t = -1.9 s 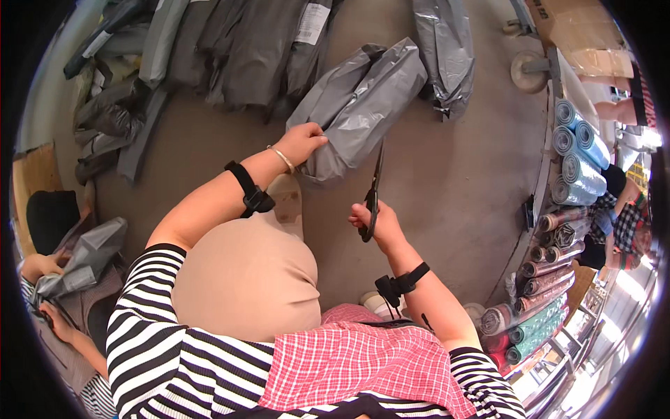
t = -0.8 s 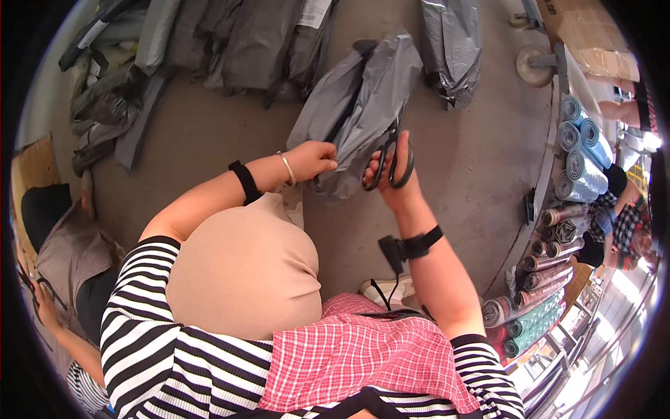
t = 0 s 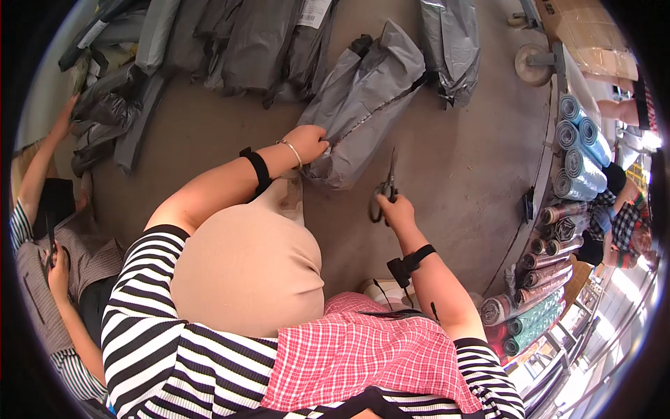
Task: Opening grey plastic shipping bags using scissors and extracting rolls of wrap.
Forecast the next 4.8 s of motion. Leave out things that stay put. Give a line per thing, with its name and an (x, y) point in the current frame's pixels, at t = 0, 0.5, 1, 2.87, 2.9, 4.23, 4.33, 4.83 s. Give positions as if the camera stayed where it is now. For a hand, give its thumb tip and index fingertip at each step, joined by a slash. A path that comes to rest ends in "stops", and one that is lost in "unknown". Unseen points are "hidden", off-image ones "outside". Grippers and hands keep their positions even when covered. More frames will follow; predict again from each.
black scissors: (388, 186) (372, 194) stops
short grey plastic shipping bag: (363, 107) (366, 97) (362, 90) (337, 51) (345, 47) outside outside hidden
pink patterned roll of wrap: hidden (370, 131) (370, 114) hidden hidden hidden hidden hidden
left hand: (330, 146)/(319, 140) (334, 132)/(323, 133) (326, 161)/(335, 139) (323, 110)/(331, 100) (333, 112)/(342, 104) (332, 111)/(340, 107) (321, 113)/(330, 108) (293, 127)/(295, 124)
right hand: (379, 191)/(393, 199) (358, 171)/(364, 164) (354, 132)/(360, 123) (610, 71)/(603, 50) (553, 67)/(555, 40) outside outside/(472, 417) (488, 395)/(483, 390)

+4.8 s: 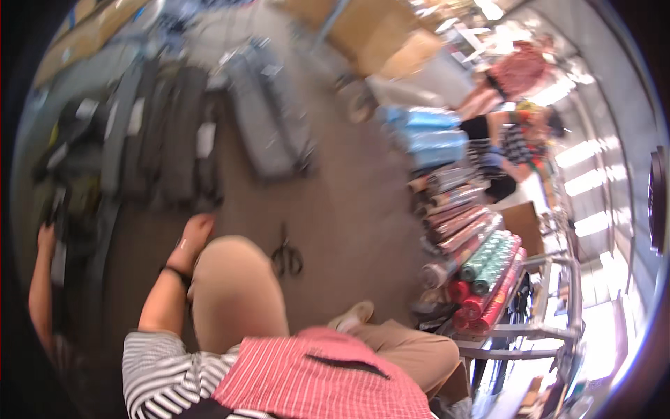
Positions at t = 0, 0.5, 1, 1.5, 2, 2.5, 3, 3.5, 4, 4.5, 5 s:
black scissors: (286, 251) (286, 251) (286, 251) (286, 251) (286, 251) (286, 251) (285, 254) (293, 243) (266, 234) (266, 241) (268, 239)
long grey shipping bag with white label: (258, 117) (258, 117) (258, 117) (251, 114) (232, 137) (235, 172) (246, 176) (244, 174) stops
left hand: (210, 225)/(212, 224) (225, 221)/(228, 218) (231, 231)/(233, 228) (224, 231)/(227, 229) (214, 188)/(213, 185) (229, 205)/(212, 199) (236, 232)/(229, 235) stops
right hand: (510, 331)/(503, 333) (499, 337)/(499, 340) (289, 181)/(296, 160) (271, 178)/(285, 153) (248, 189)/(248, 186) (268, 244)/(268, 240) (287, 274)/(297, 268) (292, 262)/(294, 259) (261, 248)/(268, 253) (260, 249)/(269, 260) (263, 245)/(270, 259)

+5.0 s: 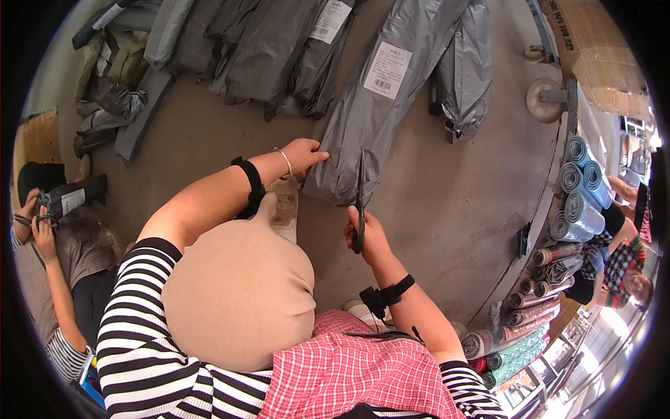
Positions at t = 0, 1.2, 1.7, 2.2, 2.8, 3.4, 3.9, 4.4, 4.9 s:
black scissors: (360, 206) (364, 212) (363, 204) (362, 219) (355, 212) (351, 214) (355, 193) (413, 41) (378, 210)
left hand: (329, 155)/(314, 160) (340, 163)/(329, 171) (344, 171)/(331, 176) (340, 176)/(328, 181) (339, 175)/(326, 181) (341, 175)/(327, 182) (344, 178)/(331, 184) (345, 185)/(328, 188) (339, 165)/(321, 173)
right hand: (350, 206)/(348, 221) (361, 218)/(354, 226) (369, 199)/(353, 222) (372, 218)/(361, 244) (361, 213)/(351, 233) (359, 218)/(345, 233) (364, 195)/(349, 213) (420, 38)/(411, 69) (381, 196)/(396, 201)

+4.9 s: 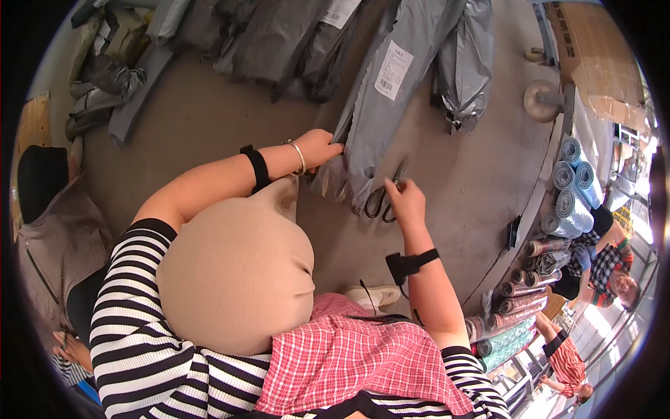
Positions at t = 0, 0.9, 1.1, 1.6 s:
left hand: (346, 149)/(326, 156) (351, 154)/(340, 162) (349, 152)/(338, 160) (345, 139)/(338, 131)
right hand: (384, 182)/(397, 188) (354, 151)/(364, 155) (370, 152)/(376, 156) (400, 146)/(405, 139)

